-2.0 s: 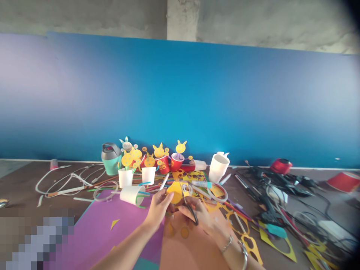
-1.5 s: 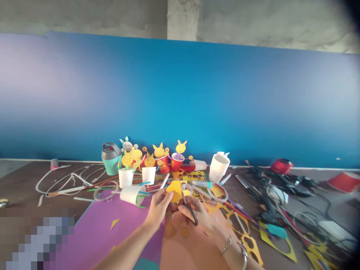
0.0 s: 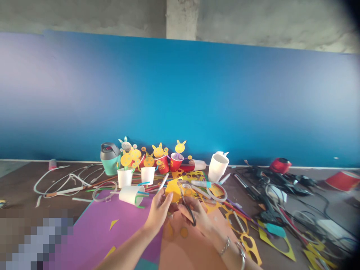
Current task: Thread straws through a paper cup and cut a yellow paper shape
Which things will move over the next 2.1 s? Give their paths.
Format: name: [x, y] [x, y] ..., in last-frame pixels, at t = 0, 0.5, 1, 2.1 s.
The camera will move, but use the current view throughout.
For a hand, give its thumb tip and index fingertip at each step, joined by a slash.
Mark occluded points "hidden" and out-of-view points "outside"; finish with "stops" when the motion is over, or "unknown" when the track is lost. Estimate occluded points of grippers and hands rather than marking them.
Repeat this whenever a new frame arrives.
right hand: [179, 205]/[180, 209] [178, 203]/[186, 213] stops

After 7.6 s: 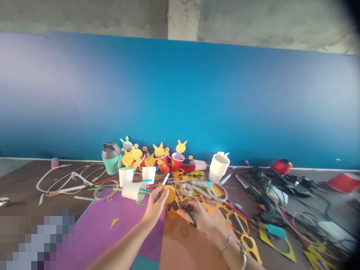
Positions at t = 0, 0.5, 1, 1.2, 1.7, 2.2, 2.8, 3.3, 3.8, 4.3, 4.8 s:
black-handled scissors: [184, 207] [185, 207] [188, 198] [187, 198] [189, 197] [194, 198] [201, 195] [199, 196] [194, 201] [186, 207] [186, 206]
rounded yellow paper piece: [169, 194] [169, 194] [167, 193] [167, 197] [174, 204] hidden hidden hidden hidden hidden hidden
yellow paper scrap with cutouts: hidden hidden hidden hidden hidden [180, 200] [183, 195] [184, 190] [176, 189] stops
left hand: [171, 188]/[170, 193] [170, 188]/[170, 193] [168, 187]/[169, 189] [166, 186]/[168, 194] [177, 207]/[181, 205] [174, 203]/[176, 205] [196, 267]/[195, 247] [182, 218]/[182, 216] [175, 194]/[175, 199] [175, 193]/[173, 202] [176, 195]/[173, 205]
right hand: [177, 212]/[180, 216] [177, 211]/[182, 217] [191, 203]/[187, 189] [191, 205]/[185, 193] [192, 202]/[186, 192] [187, 194]/[187, 194] [191, 191]/[195, 190] [190, 192]/[194, 191] [183, 200]/[185, 194] [178, 210]/[177, 207] [178, 207]/[179, 211]

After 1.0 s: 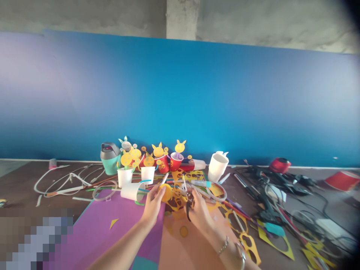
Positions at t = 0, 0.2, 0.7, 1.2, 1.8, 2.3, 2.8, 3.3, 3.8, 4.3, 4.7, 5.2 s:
black-handled scissors: [187, 198] [186, 198] [188, 197] [193, 197] [200, 195] [198, 196] [193, 201] [185, 207] stops
rounded yellow paper piece: [166, 193] [166, 197] [173, 204] hidden hidden hidden hidden hidden hidden hidden hidden hidden
yellow paper scrap with cutouts: hidden hidden hidden [179, 200] [182, 194] [183, 190] [175, 189] stops
left hand: [167, 187]/[168, 189] [165, 186]/[167, 194] [177, 207]/[180, 205] [173, 203]/[175, 205] [195, 267]/[194, 247] [181, 217]/[181, 216] [174, 194]/[175, 198] [174, 193]/[173, 202] stops
right hand: [190, 202]/[186, 189] [190, 204]/[184, 193] [191, 201]/[185, 192] [186, 194]/[186, 193] [190, 191]/[195, 190] [189, 191]/[193, 190] [182, 200]/[185, 194] [177, 210]/[177, 207] [177, 207]/[178, 211] stops

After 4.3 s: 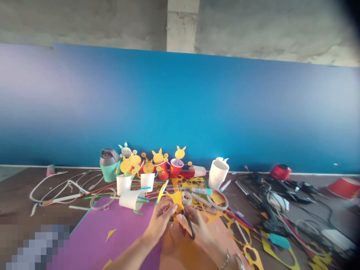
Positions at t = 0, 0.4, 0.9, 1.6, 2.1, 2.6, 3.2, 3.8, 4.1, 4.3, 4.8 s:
left hand: [177, 204]/[173, 216] [177, 204]/[173, 216] [176, 204]/[172, 214] [175, 203]/[174, 211] [179, 206]/[174, 216] [178, 204]/[175, 212] [176, 203]/[176, 207] [175, 201]/[175, 204] [172, 201]/[174, 201] [171, 200]/[173, 200] [168, 198]/[170, 199]
right hand: [178, 215]/[181, 221] [175, 218]/[181, 223] [176, 216]/[180, 223] [176, 217]/[180, 223] [177, 216]/[174, 214] unknown

